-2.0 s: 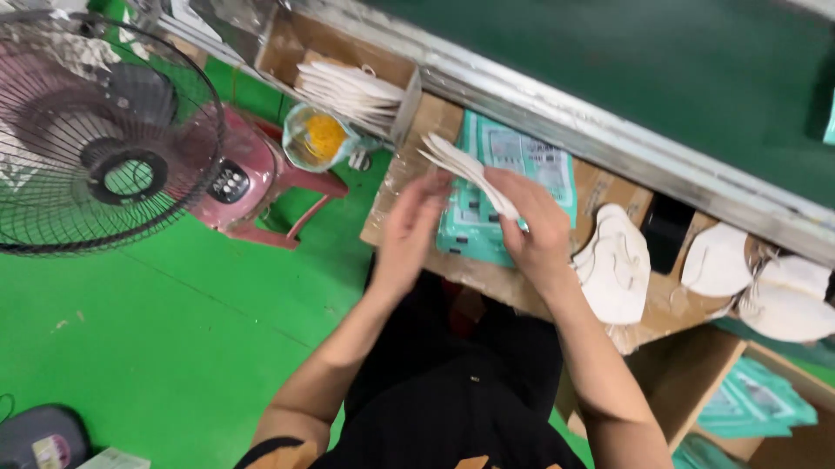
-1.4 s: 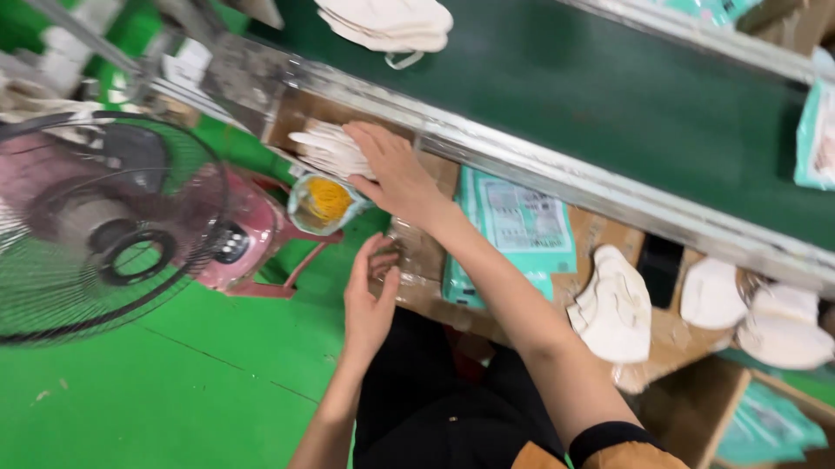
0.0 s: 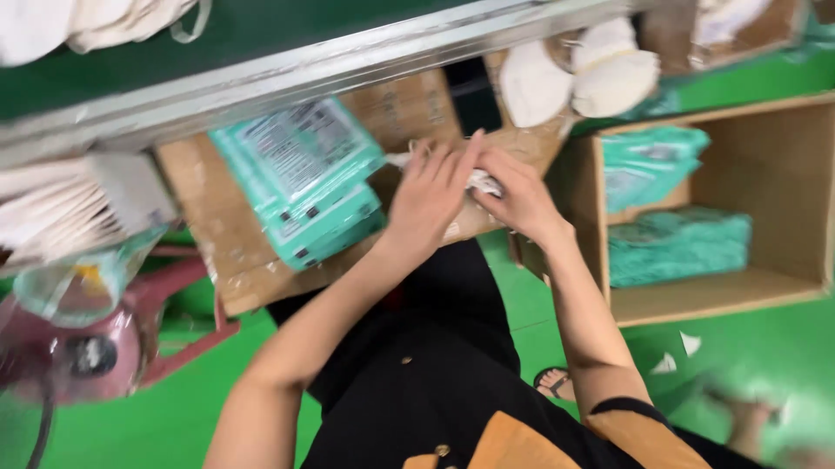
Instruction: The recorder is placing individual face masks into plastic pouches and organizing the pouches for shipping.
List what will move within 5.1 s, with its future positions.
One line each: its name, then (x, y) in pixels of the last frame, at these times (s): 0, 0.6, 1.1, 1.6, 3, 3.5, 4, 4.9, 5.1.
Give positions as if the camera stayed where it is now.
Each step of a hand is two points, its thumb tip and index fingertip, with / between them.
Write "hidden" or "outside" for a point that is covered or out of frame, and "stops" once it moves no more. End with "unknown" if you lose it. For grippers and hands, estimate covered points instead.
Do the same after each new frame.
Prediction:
stack of creased white masks: (470, 175) (454, 197) (458, 175) (415, 204) stops
stack of smooth white masks: (133, 20) (133, 20) outside (225, 51) (450, 245) (457, 246) (461, 228) (449, 185) (367, 203)
left hand: (447, 181)/(465, 137) (465, 194)/(473, 141) (169, 16)/outside (204, 80)/(213, 50) (450, 259)/(436, 211) (458, 284)/(437, 232) (456, 246)/(421, 192) (332, 196)/(336, 188) (341, 194)/(336, 183)
right hand: (481, 196)/(475, 163) (463, 215)/(474, 170) (483, 161)/(498, 134) (416, 91)/(422, 42) unknown

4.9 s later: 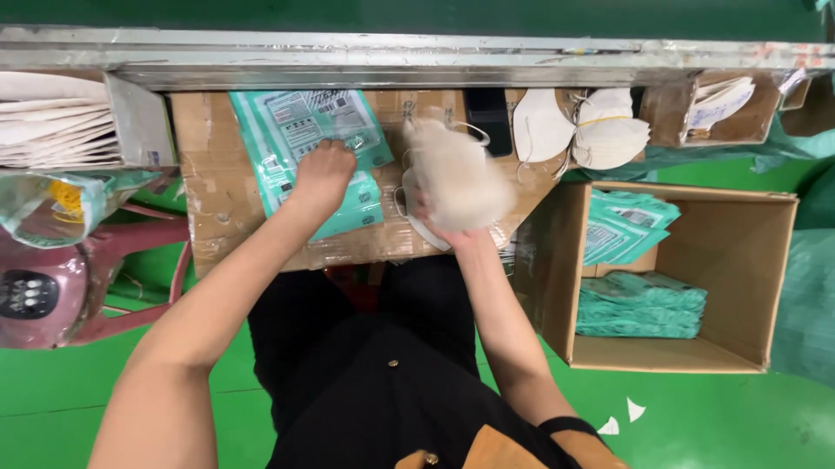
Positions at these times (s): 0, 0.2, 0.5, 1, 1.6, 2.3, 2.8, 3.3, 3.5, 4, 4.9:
stack of creased white masks: (424, 215) (424, 215) (424, 215) (424, 215) (424, 215) (424, 215) (424, 215) (424, 215) (424, 215) (424, 215) (474, 171)
stack of smooth white masks: (457, 176) (370, 182) (374, 193) (394, 203) (399, 137) hidden hidden hidden hidden hidden hidden
teal plastic mask pouch: (320, 130) (310, 132) (319, 118) (332, 116) (376, 133) (442, 185) (457, 238) (445, 242) (485, 202) outside outside
left hand: (331, 173)/(338, 166) (347, 168)/(345, 155) (337, 176)/(340, 162) (328, 183)/(306, 160) (403, 222)/(403, 207) (379, 251)/(377, 239) (403, 225)/(396, 225) (423, 223)/(416, 221) (430, 214)/(416, 182) (422, 244)/(420, 219) (451, 229)/(434, 201)
right hand: (454, 163)/(427, 162) (392, 160)/(386, 151) (387, 168)/(392, 161) (411, 184)/(423, 159) (424, 196)/(418, 183) (508, 209)/(524, 197) (514, 194)/(513, 196) (471, 216)/(469, 214) (519, 176)/(544, 164) (498, 160)/(515, 135) (473, 189)/(496, 158)

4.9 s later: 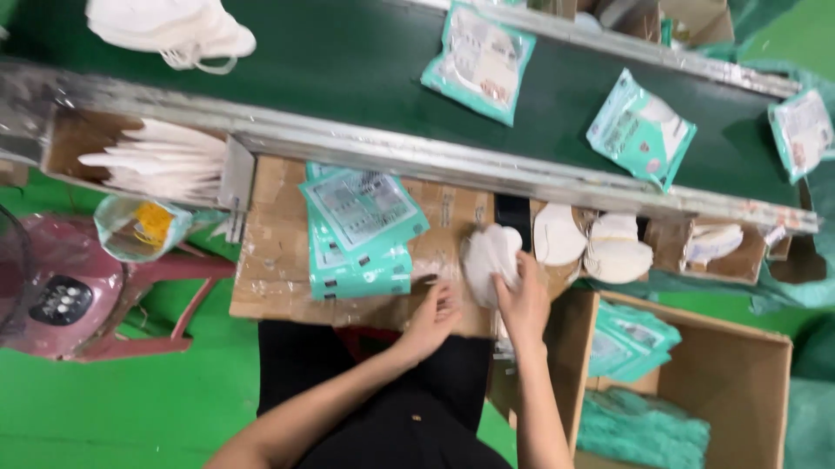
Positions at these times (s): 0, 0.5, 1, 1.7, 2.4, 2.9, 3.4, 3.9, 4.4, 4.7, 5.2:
stack of creased white masks: (493, 263) (385, 203) (212, 219) (194, 187) (221, 172) (227, 189) (217, 189) (227, 208) (223, 201) (231, 202) (266, 215)
left hand: (462, 313)/(450, 285) (387, 213)/(394, 217) (252, 223)/(251, 208) (211, 223)/(203, 198) (221, 208)/(218, 189) (206, 224)/(228, 193) (220, 220)/(237, 197) (244, 221)/(267, 195) (239, 225)/(262, 201) (249, 223)/(258, 204) (252, 236)/(286, 219)
right hand: (488, 279)/(510, 256) (431, 250)/(427, 214) (275, 234)/(248, 173) (227, 243)/(212, 153) (241, 239)/(233, 133) (250, 252)/(240, 157) (254, 257)/(267, 170) (289, 230)/(293, 185) (278, 231)/(289, 183) (326, 216)/(333, 190) (332, 222)/(342, 193)

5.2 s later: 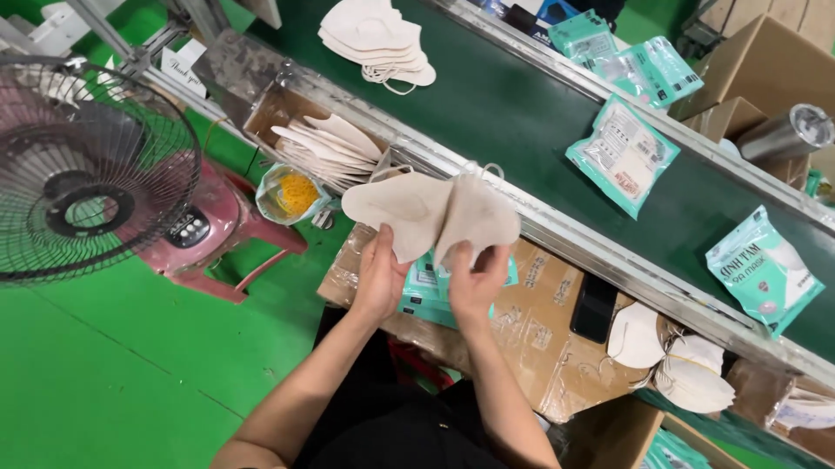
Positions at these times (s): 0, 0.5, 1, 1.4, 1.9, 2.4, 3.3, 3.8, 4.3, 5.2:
stack of creased white masks: (431, 215) (396, 220) (326, 264) (172, 237) (180, 229) (183, 223) stops
thick stack of white masks: (329, 151) (329, 151) (329, 151) (329, 151) (329, 151) (329, 151) (410, 196) (566, 350) (562, 353) (545, 337)
left hand: (385, 227)/(415, 223) (394, 236)/(401, 224) (329, 281)/(329, 271) (192, 243)/(171, 247) (194, 215)/(199, 223) (230, 259)/(225, 261) (401, 244)/(385, 207) (545, 362)/(563, 298) (547, 374)/(560, 308) (516, 324)/(534, 332)
right hand: (460, 241)/(479, 222) (410, 269)/(417, 239) (378, 264)/(384, 229) (372, 300)/(367, 270) (369, 302)/(363, 279) (326, 179)/(347, 103) (436, 223)/(456, 186) (542, 371)/(591, 339) (542, 368)/(604, 338) (601, 357)/(609, 344)

